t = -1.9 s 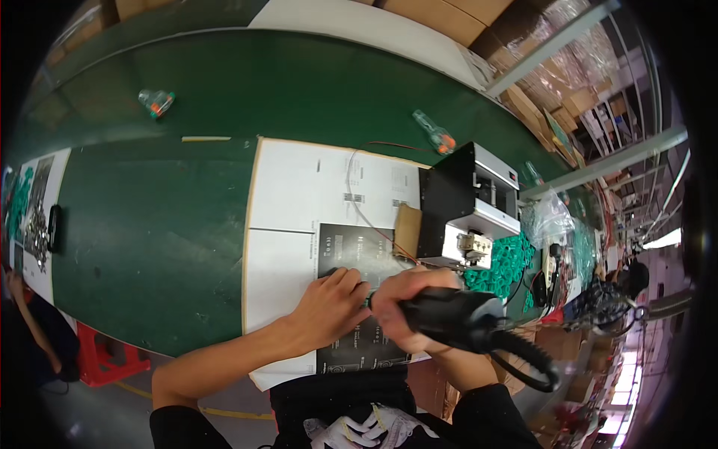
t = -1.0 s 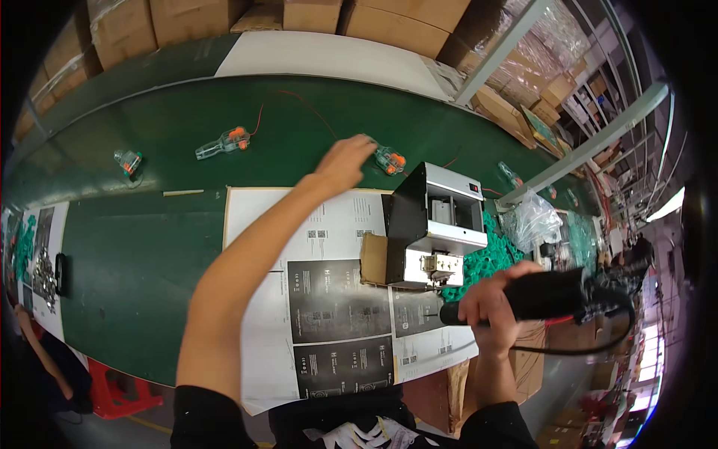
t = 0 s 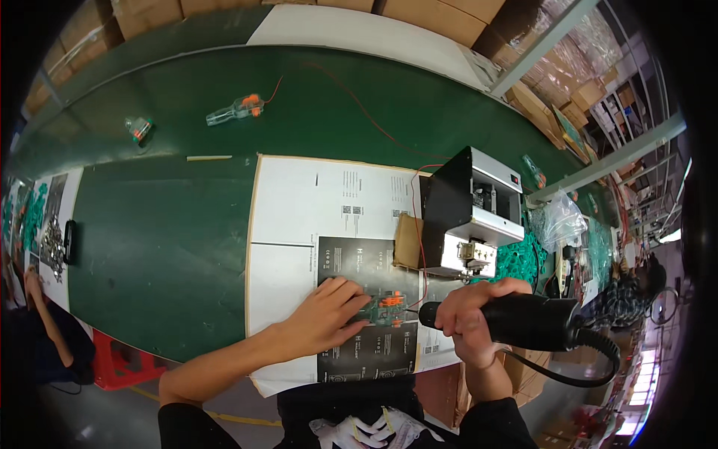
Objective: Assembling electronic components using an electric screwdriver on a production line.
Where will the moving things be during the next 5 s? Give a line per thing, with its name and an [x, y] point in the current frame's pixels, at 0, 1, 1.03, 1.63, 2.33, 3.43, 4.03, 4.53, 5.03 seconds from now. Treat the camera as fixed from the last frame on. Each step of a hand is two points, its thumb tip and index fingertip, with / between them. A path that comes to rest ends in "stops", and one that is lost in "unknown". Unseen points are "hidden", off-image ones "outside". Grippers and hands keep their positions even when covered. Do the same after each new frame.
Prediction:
black electric screwdriver: [510, 320] [499, 310] [516, 304] [536, 311] [464, 332] [530, 311] [435, 342] [418, 351] [573, 255]
clear teal housing with orange parts: [381, 306] [378, 304] [377, 301] [383, 304] [374, 302] [375, 309] [363, 305] [352, 320] [264, 114]
left hand: [362, 326]/[368, 301] [356, 328]/[363, 303] [356, 328]/[362, 303] [363, 330]/[365, 301] [361, 328]/[364, 302] [362, 331]/[356, 307] [363, 329]/[351, 313] [360, 330]/[354, 310] [253, 141]/[241, 133]
right hand: [456, 319]/[496, 290] [451, 306]/[478, 289] [480, 296]/[507, 276] [502, 296]/[530, 266] [401, 314]/[431, 303] [497, 294]/[526, 268] [367, 330]/[400, 309] [353, 328]/[370, 314] [553, 234]/[571, 215]

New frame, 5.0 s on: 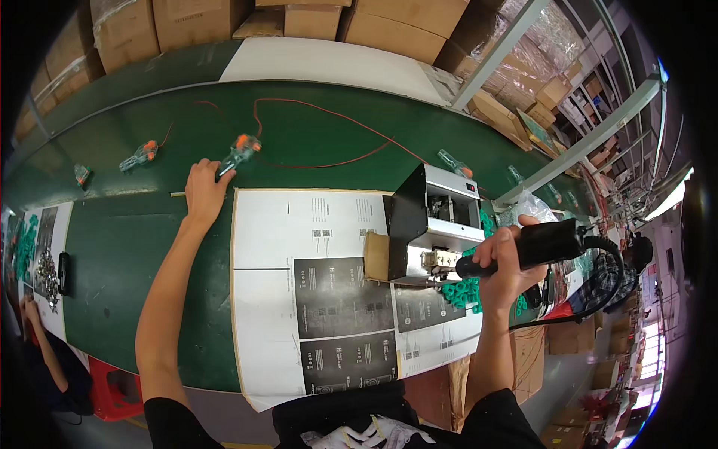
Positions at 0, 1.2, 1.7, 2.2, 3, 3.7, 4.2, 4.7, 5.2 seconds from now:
black electric screwdriver: [530, 247] [556, 285] [559, 279] [584, 264] [579, 331] [598, 379] [588, 345] [574, 328] [565, 313]
clear teal housing with orange parts: [237, 156] [161, 151] stops
left hand: [231, 177]/[221, 171] [442, 335]/[450, 312] [417, 350]/[429, 327] unknown
right hand: [506, 231]/[523, 211] [513, 268]/[540, 247] [512, 259]/[539, 234] [539, 246]/[559, 209] [612, 319]/[636, 312] [624, 358]/[642, 350] [606, 341]/[612, 304] [589, 320]/[593, 280] [580, 299]/[584, 255]

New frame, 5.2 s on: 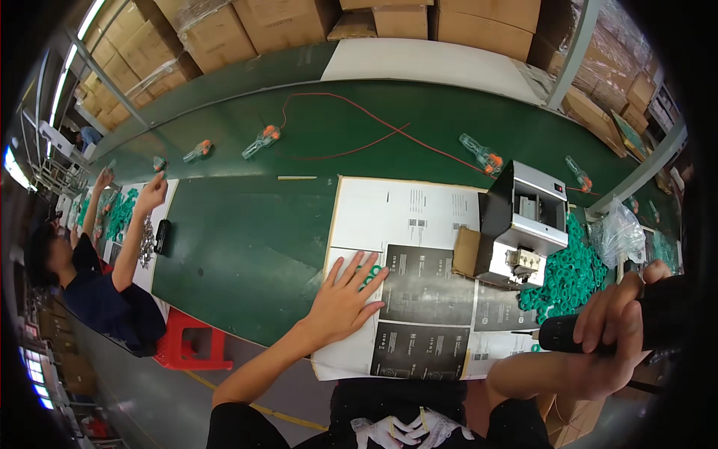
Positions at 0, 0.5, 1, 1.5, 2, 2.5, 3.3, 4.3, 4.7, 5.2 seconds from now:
black electric screwdriver: [623, 326] [644, 310] [646, 319] [594, 245] [538, 312] [513, 321] [596, 252] [484, 324] [500, 311] [585, 248]
clear teal housing with orange parts: [481, 154] [469, 156] [438, 241] [446, 313] [438, 308] [433, 306] stops
left hand: [379, 300]/[384, 268] [453, 149]/[456, 139] [407, 261]/[406, 241] [431, 328]/[433, 304] [427, 331]/[431, 308] [420, 332]/[423, 308] stops
right hand: [638, 309]/[650, 261] [642, 298]/[652, 256] [631, 307]/[648, 270] [566, 232]/[580, 214] [495, 316]/[529, 273] [466, 311]/[492, 298] [573, 231]/[595, 209] [434, 313]/[462, 298] [458, 305]/[482, 284] [559, 241]/[580, 217]

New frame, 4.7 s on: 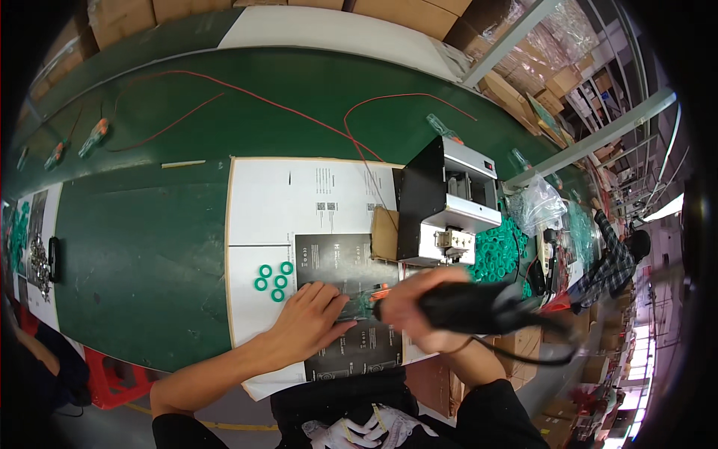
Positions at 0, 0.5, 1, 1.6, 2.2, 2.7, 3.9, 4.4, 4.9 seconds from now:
black electric screwdriver: [458, 308] [537, 235] [437, 330] [404, 352] [597, 321] [583, 288] [591, 285] [590, 278] [585, 277]
clear teal housing with orange parts: [366, 303] [366, 304] [360, 302] [356, 300] [380, 306] [228, 299] [253, 301] [209, 297] [256, 289]
green plastic ring: [261, 284] [261, 284] [261, 284] [261, 284] [261, 284] [261, 284] hidden [209, 265] [236, 265]
left hand: [350, 325]/[343, 300] [350, 327]/[346, 300] [354, 328]/[342, 309] [346, 329]/[346, 307] [375, 316]/[360, 292] [253, 301]/[239, 282] [248, 295]/[228, 289] [224, 285]/[213, 275] [249, 286]/[248, 283]
right hand: [405, 306]/[434, 282] [509, 228]/[530, 203] [373, 333]/[414, 298] [337, 339]/[360, 328] [615, 315]/[628, 271] [621, 275]/[620, 238] [615, 268]/[619, 222] [606, 261]/[612, 213] [607, 260]/[606, 208]

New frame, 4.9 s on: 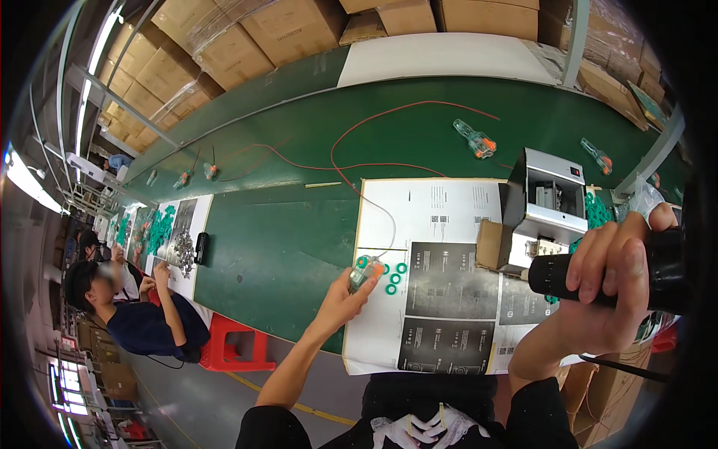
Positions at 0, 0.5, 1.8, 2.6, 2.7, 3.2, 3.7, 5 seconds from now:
black electric screwdriver: [617, 275] [616, 278] [651, 263] [623, 250] [622, 246] [561, 322] [536, 314] [553, 312]
clear teal housing with orange parts: [365, 273] [372, 272] [316, 148] stops
clear teal housing with orange parts: [475, 138] [475, 138] [475, 138] [459, 311] stops
left hand: [370, 279]/[371, 279] [376, 278]/[372, 277] [404, 142]/[423, 122] [440, 327]/[446, 306] [444, 326]/[450, 305] stops
right hand: [639, 252]/[643, 189] [633, 252]/[642, 195] [660, 249]/[670, 199] [592, 218]/[611, 202] [592, 218]/[609, 202] [524, 316]/[560, 275] [495, 312]/[527, 288] [525, 297]/[555, 268]

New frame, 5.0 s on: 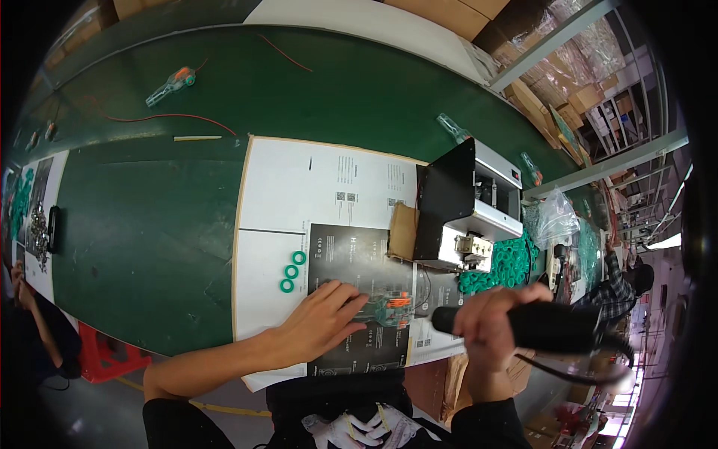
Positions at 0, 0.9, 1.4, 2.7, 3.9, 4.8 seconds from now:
black electric screwdriver: [527, 326] [504, 353] [495, 359] [464, 344] stops
left hand: [361, 327]/[365, 299] [368, 334]/[373, 304] [371, 337]/[377, 324] [362, 331]/[362, 305] stops
right hand: [492, 310]/[526, 282] [460, 358]/[498, 321] [456, 370]/[496, 328] [403, 331]/[440, 318] [397, 352]/[443, 319] [404, 344]/[432, 331]

